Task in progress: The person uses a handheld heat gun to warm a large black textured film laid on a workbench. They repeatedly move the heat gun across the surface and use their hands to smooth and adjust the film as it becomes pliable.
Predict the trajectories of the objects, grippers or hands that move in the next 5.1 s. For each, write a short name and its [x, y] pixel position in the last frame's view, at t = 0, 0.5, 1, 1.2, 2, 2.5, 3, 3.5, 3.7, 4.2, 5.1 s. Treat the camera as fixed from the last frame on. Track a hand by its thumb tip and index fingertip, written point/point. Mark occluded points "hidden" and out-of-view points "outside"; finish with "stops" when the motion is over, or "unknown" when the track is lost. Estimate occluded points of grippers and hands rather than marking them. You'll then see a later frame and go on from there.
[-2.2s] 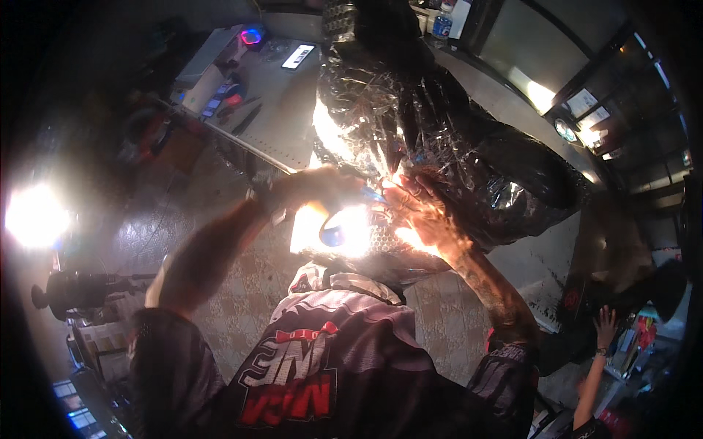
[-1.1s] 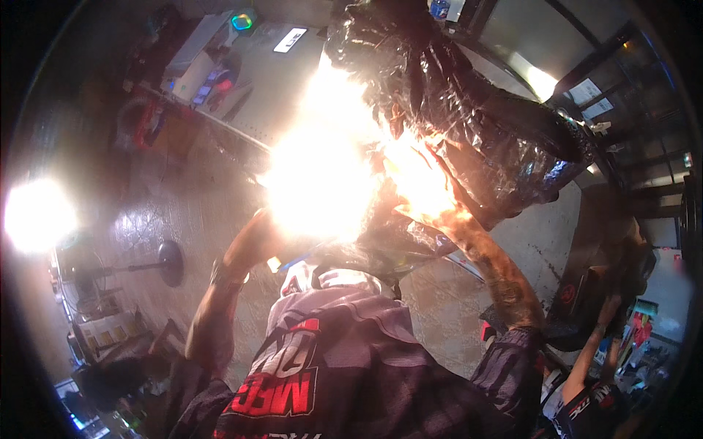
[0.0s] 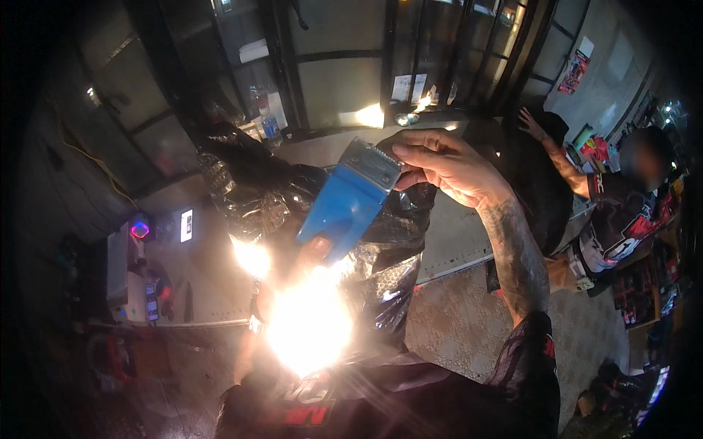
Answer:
blue tape dispenser: [347, 203] [343, 190] [337, 205] [352, 233] [340, 270] [323, 302] [324, 287] [313, 305] [274, 372] [257, 313] [325, 197]
left hand: [323, 238]/[319, 223] [309, 173]/[314, 185] [303, 184]/[310, 183] [334, 244]/[325, 250] [338, 285]/[332, 293] [326, 315]/[319, 334] [326, 273]/[318, 299] [292, 317]/[295, 337] [240, 372]/[252, 371] [242, 332]/[257, 332] [297, 197]/[265, 201]
right hand: [402, 149]/[387, 143] [446, 87]/[435, 92] [427, 159]/[426, 158] [431, 161]/[433, 144] [357, 218]/[335, 176] [338, 216]/[318, 174] [341, 222]/[321, 183] [342, 220]/[323, 187] [346, 265]/[324, 251] [344, 285]/[326, 270] [477, 167]/[470, 164]

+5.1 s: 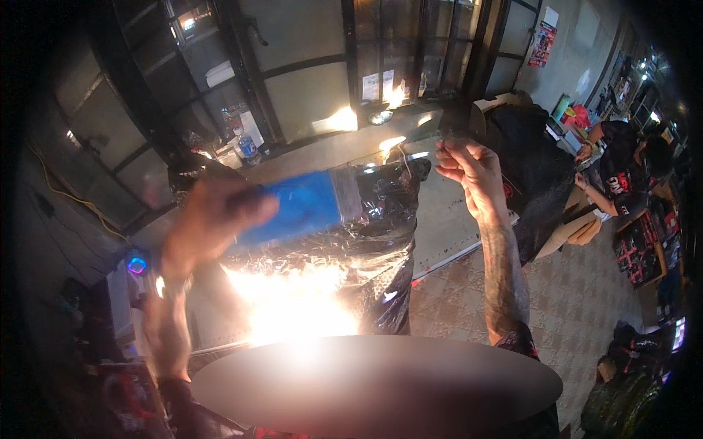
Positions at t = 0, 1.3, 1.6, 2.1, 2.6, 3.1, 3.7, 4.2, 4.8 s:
blue tape dispenser: [299, 206] [270, 175] [289, 155] [324, 146] [163, 142] [156, 218] [211, 255] [231, 299] [206, 325]
left hand: [270, 211]/[243, 220] [305, 152]/[263, 155] [329, 146]/[303, 141] [335, 119]/[294, 116] [155, 151]/[136, 147] [142, 224]/[148, 242] [198, 271]/[205, 292] [224, 314]/[230, 330] [204, 301]/[206, 296]
right hand: [451, 152]/[443, 150] [336, 201]/[339, 183] [334, 209]/[342, 198] [333, 212]/[335, 193] [286, 136]/[280, 106] [219, 88]/[216, 95] [186, 184]/[200, 163] [194, 200]/[203, 149] [197, 214]/[190, 157]

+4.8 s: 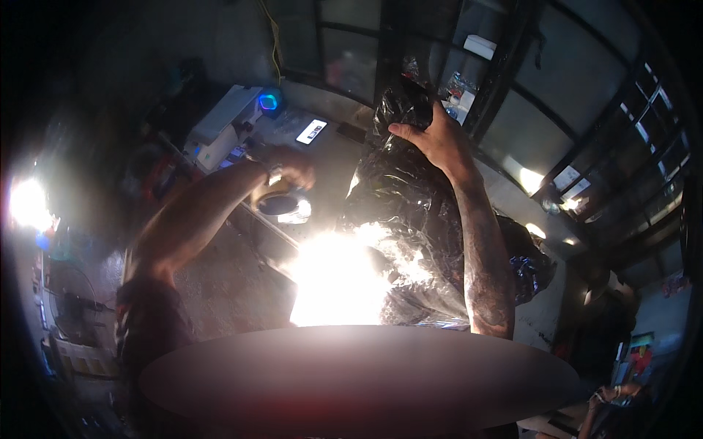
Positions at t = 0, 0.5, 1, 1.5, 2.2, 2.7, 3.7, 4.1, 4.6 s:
blue tape dispenser: [283, 200] [283, 204] [337, 181] [402, 156] [395, 170] [383, 186] [357, 256] [270, 295] [298, 288]
left hand: [303, 183]/[307, 182] [279, 196]/[275, 193] [310, 203]/[297, 188] [383, 182]/[380, 196] [377, 193]/[378, 206] [362, 216]/[368, 227] [349, 259]/[339, 277] [252, 284]/[264, 291] [277, 303]/[277, 297]
right hand: [388, 127]/[423, 83] [351, 218]/[349, 186] [380, 140]/[370, 140] [403, 86]/[403, 87] [400, 81]/[400, 97] [381, 105]/[397, 95] [379, 104]/[398, 86] [357, 157]/[359, 124] [354, 292]/[344, 273]

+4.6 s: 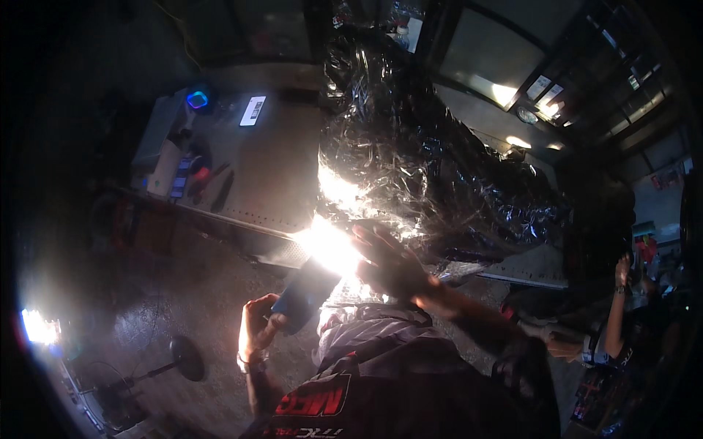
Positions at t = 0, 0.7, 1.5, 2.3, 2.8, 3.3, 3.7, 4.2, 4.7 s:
blue tape dispenser: [305, 291] [268, 218] [277, 161] [277, 160] [285, 162] [285, 165] [285, 175] [317, 214] [317, 214]
large bundle wrapped in black film: [417, 170] [417, 170] [417, 170] [406, 185] [427, 177] [417, 168] [419, 165] [416, 167] [447, 179]
left hand: [292, 318]/[288, 308] [256, 241]/[255, 228] [278, 166]/[265, 161] [276, 171]/[265, 160] [299, 162]/[285, 154] [292, 148]/[268, 157] [286, 182]/[271, 171] [369, 191]/[367, 151] [416, 114]/[418, 81]
right hand: [365, 272]/[348, 258] [525, 282]/[519, 284] [498, 258]/[525, 256] [522, 257]/[512, 250] [508, 244]/[507, 236] [495, 239]/[499, 226] [511, 240]/[494, 224] [501, 235]/[490, 227] [551, 220]/[534, 206]

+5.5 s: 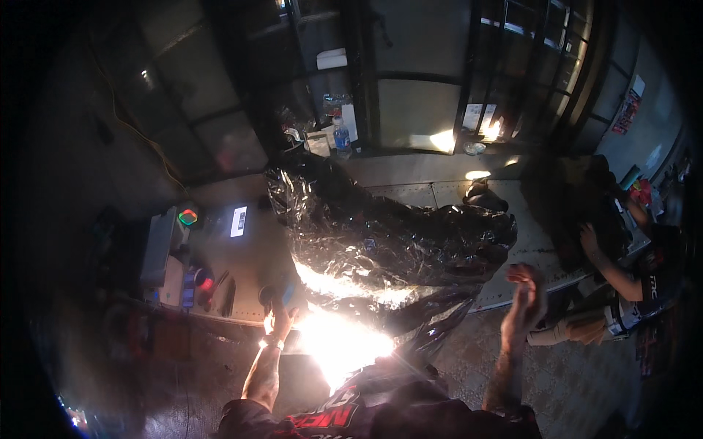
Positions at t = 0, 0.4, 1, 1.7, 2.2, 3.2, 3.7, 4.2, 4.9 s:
blue tape dispenser: [280, 296] [270, 293] [351, 326] [349, 319] [347, 314] [328, 299] [303, 361] [296, 314] [333, 321]
left hand: [297, 309]/[277, 294] [273, 305]/[265, 304] [330, 362]/[321, 350] [353, 346]/[351, 361] [333, 308]/[336, 327] [324, 264]/[334, 257] [303, 342]/[303, 360] [277, 347]/[288, 341] [335, 358]/[313, 342]
right hand: [519, 285]/[519, 264] [344, 300]/[338, 273] [404, 169]/[399, 176] [359, 240]/[387, 197] [355, 233]/[374, 192] [357, 235]/[367, 188] [366, 250]/[355, 216] [383, 291]/[359, 277] [355, 291]/[340, 285]

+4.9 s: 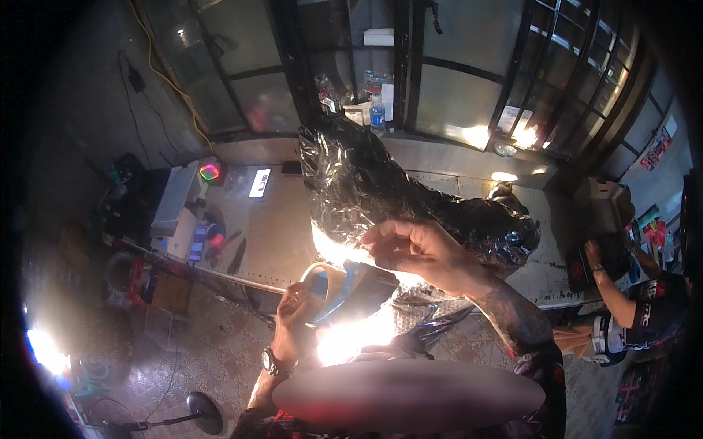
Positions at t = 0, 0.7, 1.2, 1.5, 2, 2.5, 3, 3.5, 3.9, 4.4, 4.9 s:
blue tape dispenser: [346, 291] [345, 237] [323, 254] [308, 269] [281, 261] [275, 313] [297, 276] [316, 287] [323, 315] [333, 322] [325, 314]
left hand: [344, 328]/[322, 309] [334, 272]/[320, 277] [309, 276]/[299, 292] [293, 284]/[284, 294] [293, 224]/[284, 246] [282, 317]/[270, 312] [291, 312]/[286, 300] [311, 328]/[296, 309] [316, 339]/[303, 327] [320, 347]/[315, 332] [308, 340]/[307, 328]
right hand: [379, 261]/[365, 251] [371, 129]/[363, 120] [344, 131]/[356, 130] [339, 133]/[350, 134] [331, 140]/[348, 134] [329, 181]/[329, 143] [335, 267]/[324, 256] [319, 277]/[319, 265] [349, 305]/[344, 295] [362, 311]/[360, 302] [366, 281]/[370, 278]

